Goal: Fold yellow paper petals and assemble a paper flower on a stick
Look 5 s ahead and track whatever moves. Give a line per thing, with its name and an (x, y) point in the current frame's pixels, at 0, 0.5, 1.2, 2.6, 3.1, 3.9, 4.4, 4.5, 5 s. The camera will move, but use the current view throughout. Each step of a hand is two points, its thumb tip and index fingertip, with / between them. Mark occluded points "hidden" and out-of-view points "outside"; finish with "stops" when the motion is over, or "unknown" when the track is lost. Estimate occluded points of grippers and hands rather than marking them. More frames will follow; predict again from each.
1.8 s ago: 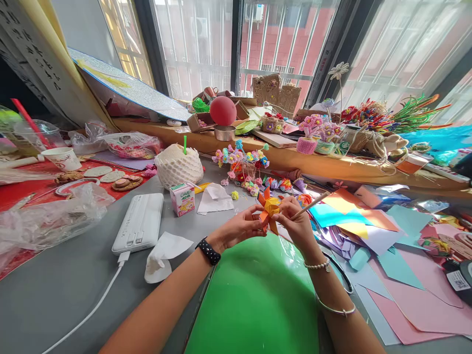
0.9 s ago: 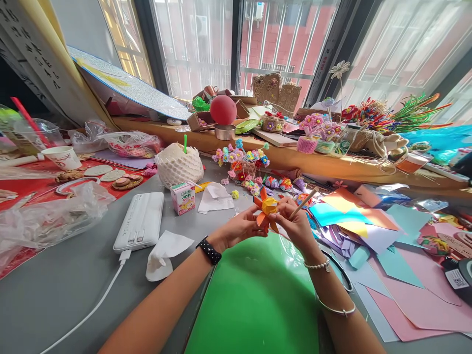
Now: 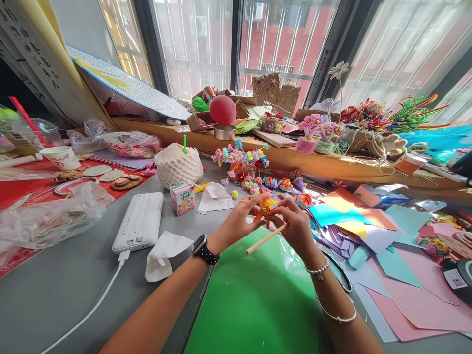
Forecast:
orange and yellow paper flower: (267, 206) (264, 210) (258, 203) (258, 215) (259, 213) (257, 215) (256, 214) (256, 214) (255, 203)
thin wooden stick: (266, 239) (261, 247) (262, 240) (272, 248) (261, 251) (264, 263) (263, 259) (262, 259) (253, 232)
left hand: (267, 221)/(270, 195) (267, 222)/(269, 204) (263, 214)/(261, 194) (259, 227)/(263, 207) (262, 227)/(265, 206) (263, 226)/(264, 210) (262, 225)/(263, 209) (262, 224)/(263, 209) (259, 213)/(246, 182)
right hand: (269, 215)/(268, 217) (267, 220)/(264, 222) (269, 216)/(265, 211) (271, 222)/(265, 221) (271, 220)/(267, 224) (270, 223)/(267, 228) (270, 224)/(266, 230) (269, 224)/(265, 230) (267, 216)/(260, 212)

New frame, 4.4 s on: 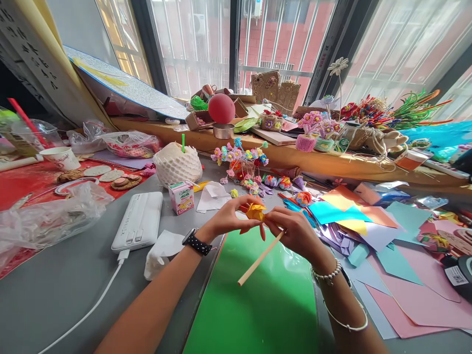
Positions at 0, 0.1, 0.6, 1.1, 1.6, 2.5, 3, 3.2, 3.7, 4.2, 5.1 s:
orange and yellow paper flower: (255, 212) (255, 213) (255, 202) (255, 198) (260, 203) (261, 207) (262, 209) (261, 210) (260, 208) (261, 208) (266, 209)
thin wooden stick: (262, 258) (262, 258) (252, 230) (251, 226) (256, 206) (254, 207) (255, 209) (254, 210) (254, 212) (255, 213) (265, 218)
left hand: (262, 223)/(262, 208) (261, 223)/(262, 208) (259, 212)/(245, 181) (262, 208)/(256, 186) (263, 211)/(261, 190) (267, 219)/(267, 195) (266, 220)/(268, 196) (266, 220)/(268, 197) (268, 221)/(269, 201) (269, 223)/(267, 200) (261, 218)/(264, 212)
right hand: (269, 223)/(265, 229) (269, 223)/(265, 229) (267, 215)/(260, 211) (264, 214)/(258, 205) (276, 208)/(270, 212) (269, 213)/(266, 212) (268, 215)/(266, 228) (268, 214)/(264, 228) (265, 215)/(261, 216) (264, 217)/(261, 217) (264, 217)/(265, 219)

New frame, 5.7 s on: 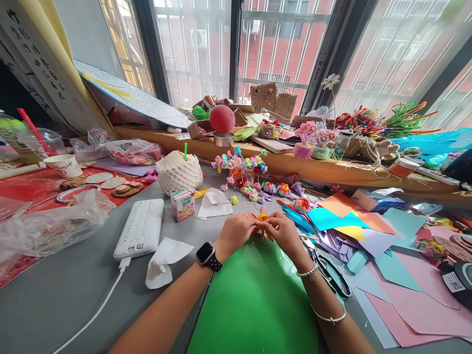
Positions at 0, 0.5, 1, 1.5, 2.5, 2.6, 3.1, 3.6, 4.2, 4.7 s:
thin wooden stick: (262, 223) (261, 227) (261, 228) (262, 227) (261, 226) (261, 225) (259, 222) (252, 220) (252, 222) (252, 224)
left hand: (255, 225)/(259, 226) (254, 228)/(256, 229) (256, 227)/(256, 228) (255, 226)/(257, 227) (256, 225)/(258, 227) (257, 225)/(258, 227) (258, 222)/(259, 219) (248, 201)/(259, 210) (259, 213)/(264, 216) (259, 214)/(264, 216)
right hand: (260, 223)/(260, 228) (260, 225)/(261, 230) (261, 226)/(272, 233) (260, 225)/(272, 231) (261, 224)/(268, 233) (261, 225)/(268, 233) stops

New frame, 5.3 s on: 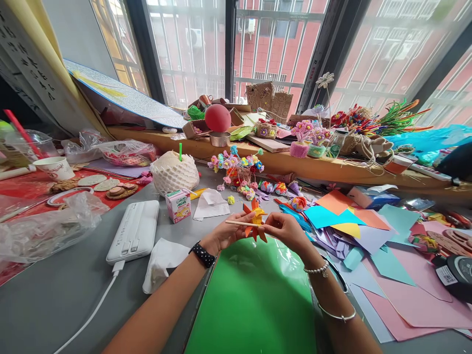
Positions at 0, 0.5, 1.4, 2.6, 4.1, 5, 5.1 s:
thin wooden stick: (248, 224) (248, 225) (246, 220) (246, 221) (245, 216) stops

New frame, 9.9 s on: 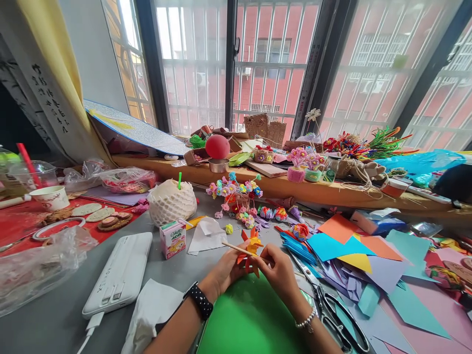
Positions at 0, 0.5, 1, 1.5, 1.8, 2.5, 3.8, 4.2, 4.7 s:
orange and yellow paper flower: (251, 246) (252, 247) (254, 245) (253, 245) (255, 250) (259, 250) (258, 249) (258, 256) (254, 262)
thin wooden stick: (242, 251) (243, 250) (244, 253) (251, 256) (266, 256) (265, 265) (270, 243) (287, 240) (270, 237)
left hand: (252, 248)/(257, 246) (253, 246)/(259, 245) (253, 243)/(260, 246) (252, 243)/(260, 243) (254, 245)/(262, 245) (253, 243)/(261, 244) (260, 251)/(259, 244) stops
right hand: (253, 257)/(263, 265) (253, 257)/(263, 265) (254, 259)/(267, 265) (255, 262)/(266, 260) (256, 264)/(269, 236) (259, 261)/(261, 242) (262, 250)/(268, 267) (271, 245)/(272, 234) (267, 250)/(269, 251)

